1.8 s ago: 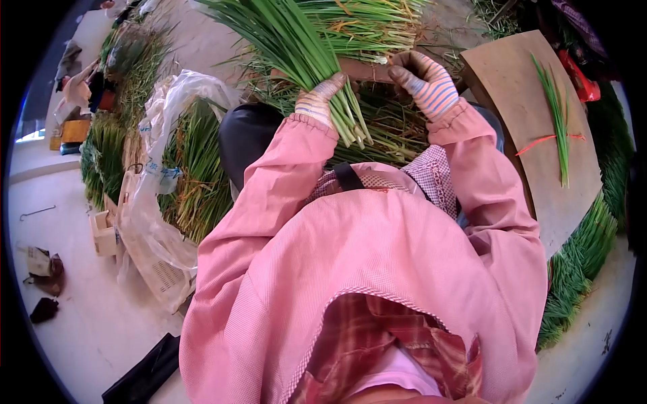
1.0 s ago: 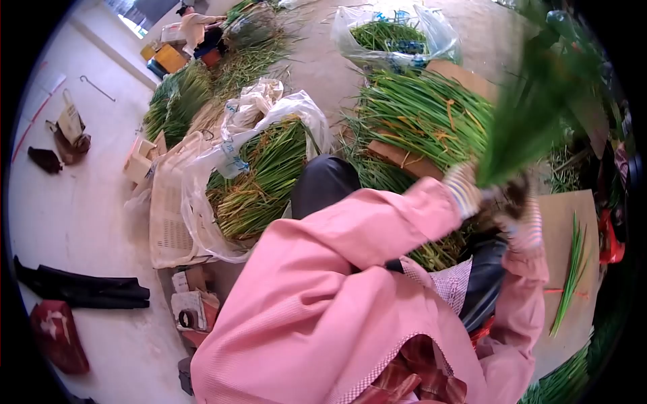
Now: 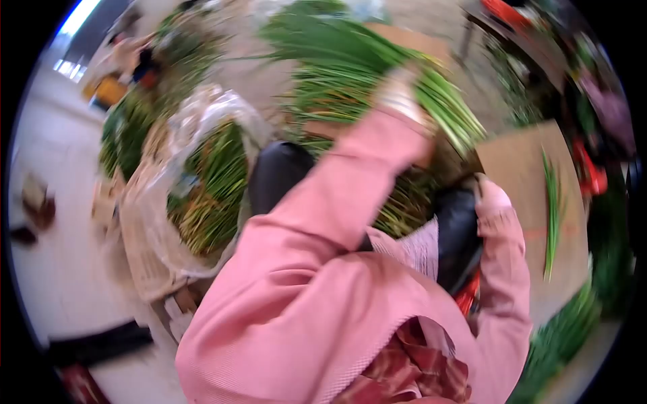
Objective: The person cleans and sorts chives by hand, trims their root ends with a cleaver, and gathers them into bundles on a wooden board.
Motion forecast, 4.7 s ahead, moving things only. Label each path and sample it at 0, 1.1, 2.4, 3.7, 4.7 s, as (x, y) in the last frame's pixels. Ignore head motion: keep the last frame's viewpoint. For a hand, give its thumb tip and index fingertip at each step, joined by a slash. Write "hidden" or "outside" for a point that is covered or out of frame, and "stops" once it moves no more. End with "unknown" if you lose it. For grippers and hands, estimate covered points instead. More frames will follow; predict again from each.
large bunch of cleaned chives: (389, 66) (561, 202) (553, 200) stops
bunch of ragged chive leaves: hidden hidden (341, 180) (361, 180) (381, 179)
left hand: (418, 65)/(431, 63) (521, 109)/(522, 103) (365, 253)/(368, 252) (355, 209)/(371, 190) (368, 183)/(370, 191)
right hand: (475, 184)/(477, 175) (556, 256)/(571, 244) (382, 209)/(386, 182) (380, 217)/(383, 189) (436, 286)/(436, 284)

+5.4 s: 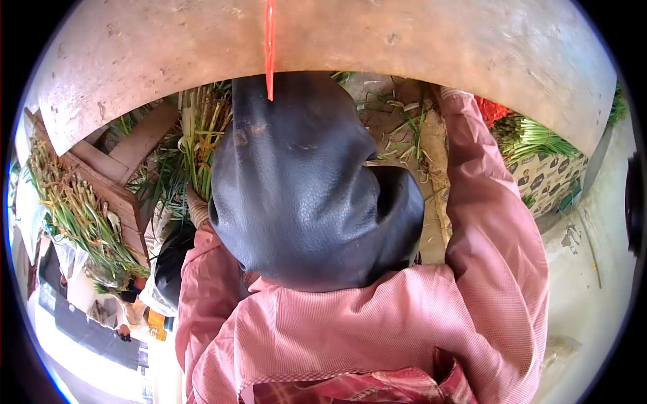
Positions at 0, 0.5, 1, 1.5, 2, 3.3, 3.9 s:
dark cleaver: hidden hidden (483, 162) (183, 260) (190, 223) (169, 233) (477, 193)
bunch of ragged chive leaves: (197, 146) (203, 160) (193, 187) (191, 177) (191, 190) (173, 217) (177, 168)
left hand: (189, 188)/(198, 176) (189, 175)/(196, 165) (219, 204)/(186, 188) (227, 188)/(216, 178) (226, 203)/(211, 188) (203, 222)/(175, 205) (208, 175)/(163, 153)
right hand: (429, 67)/(433, 64) (409, 111)/(413, 103) (456, 223)/(479, 204) (230, 271)/(202, 268) (217, 236)/(206, 222) (193, 240)/(182, 227) (482, 252)/(498, 223)

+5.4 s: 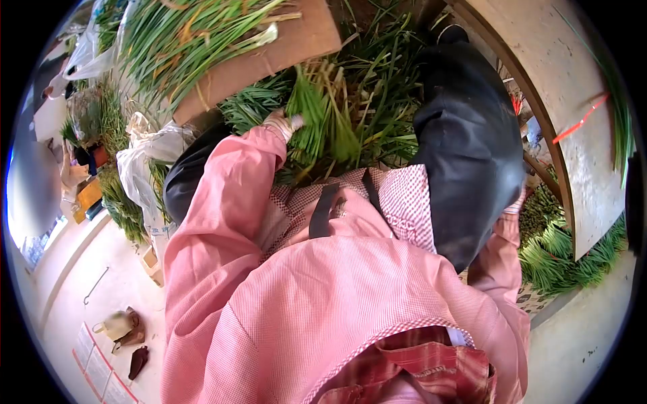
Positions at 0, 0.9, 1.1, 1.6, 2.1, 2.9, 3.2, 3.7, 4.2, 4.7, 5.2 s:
bunch of ragged chive leaves: (301, 106) (218, 173) (218, 168) (253, 131) (305, 129) (272, 154) (239, 175) (213, 241) (208, 226) (221, 144) (242, 146)
left hand: (309, 119)/(303, 101) (265, 145)/(264, 129) (239, 143)/(246, 129) (252, 121)/(231, 128) (277, 116)/(261, 125) (260, 115)/(273, 110) (231, 136)/(243, 130) (211, 199)/(224, 185) (272, 120)/(253, 130) (222, 139)/(225, 124) (267, 133)/(255, 131)
right hand: (515, 165)/(519, 154) (354, 76)/(353, 64) (371, 63)/(380, 48) (407, 63)/(412, 55) (419, 76)/(414, 77) (416, 84)/(396, 76) (355, 98)/(367, 78) (375, 142)/(384, 118) (269, 259)/(285, 224) (257, 131)/(264, 108) (336, 122)/(325, 66)

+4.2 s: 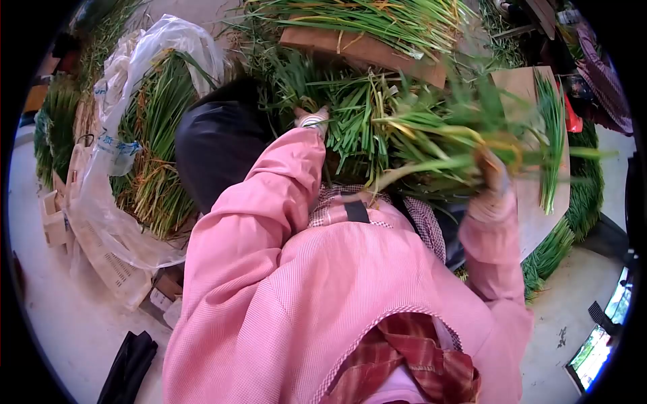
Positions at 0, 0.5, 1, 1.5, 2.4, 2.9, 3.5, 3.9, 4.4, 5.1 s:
bunch of ragged chive leaves: (354, 121) (345, 83) (344, 99) (302, 91) (332, 64) (332, 64) hidden hidden hidden hidden
left hand: (327, 105)/(290, 105) (329, 82)/(320, 76) (316, 112)/(296, 106) (352, 125)/(324, 100) (360, 114)/(338, 90) (385, 88)/(385, 50) (421, 62)/(430, 43) (398, 66)/(399, 25) (381, 78)/(393, 40) (401, 79)/(399, 78)
right hand: (479, 147)/(464, 142) (304, 106)/(310, 95) (385, 132)/(394, 95) (329, 102)/(332, 84) (379, 98)/(380, 92) (397, 59)/(404, 33) (413, 35)/(411, 19) (424, 70)/(418, 46) (437, 2)/outside (431, 51)/(425, 50)

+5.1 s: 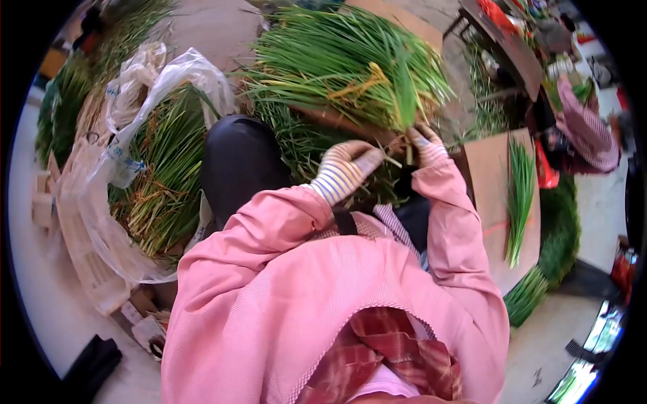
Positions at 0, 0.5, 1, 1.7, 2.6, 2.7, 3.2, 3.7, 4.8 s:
small bunch of chive stalks: (404, 96) (362, 116) (349, 117) (269, 74) (282, 116) (260, 89) (295, 106) (242, 79) (291, 99)
handful of untrimmed chives: hidden hidden hidden hidden hidden (384, 88) (372, 85) (399, 64) (386, 73)
left hand: (380, 156)/(379, 155) (378, 142)/(373, 145) (359, 135)/(358, 134) (276, 69)/(276, 74) (322, 118)/(315, 118) (277, 86)/(271, 88) (309, 106)/(315, 109) (266, 73)/(264, 67) (319, 110)/(324, 103)
right hand: (410, 130)/(406, 128) (384, 159)/(378, 153) (367, 142)/(364, 138) (386, 196)/(384, 179) (375, 137)/(372, 136) (351, 166)/(349, 157) (400, 131)/(406, 102) (432, 106)/(420, 110) (401, 138)/(403, 125)

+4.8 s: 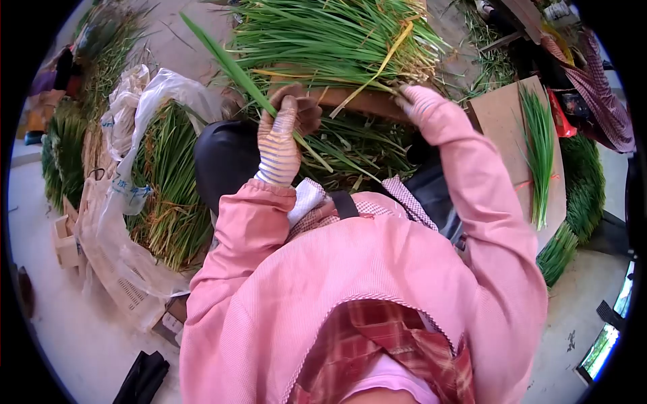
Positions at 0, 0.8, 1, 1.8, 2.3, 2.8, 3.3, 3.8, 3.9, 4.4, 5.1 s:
small bunch of chive stalks: (258, 96) (298, 91) (308, 96) (250, 75) (309, 97) (307, 93) (192, 87) (279, 98) (299, 106) (295, 58) (343, 25)
left hand: (289, 100)/(295, 90) (328, 99)/(321, 101) (329, 101)/(322, 107) (260, 71)/(266, 69) (326, 98)/(320, 104) (326, 107)/(325, 109) (200, 76)/(201, 79) (301, 97)/(306, 98) (314, 99)/(320, 101) (322, 49)/(325, 50) (361, 23)/(361, 20)
right hand: (397, 105)/(398, 90) (368, 143)/(359, 137) (356, 161)/(346, 138) (368, 154)/(376, 147) (346, 158)/(342, 137) (355, 119)/(352, 113) (355, 151)/(353, 143) (336, 140)/(334, 133) (336, 150)/(332, 143) (391, 65)/(414, 49) (392, 46)/(397, 38)

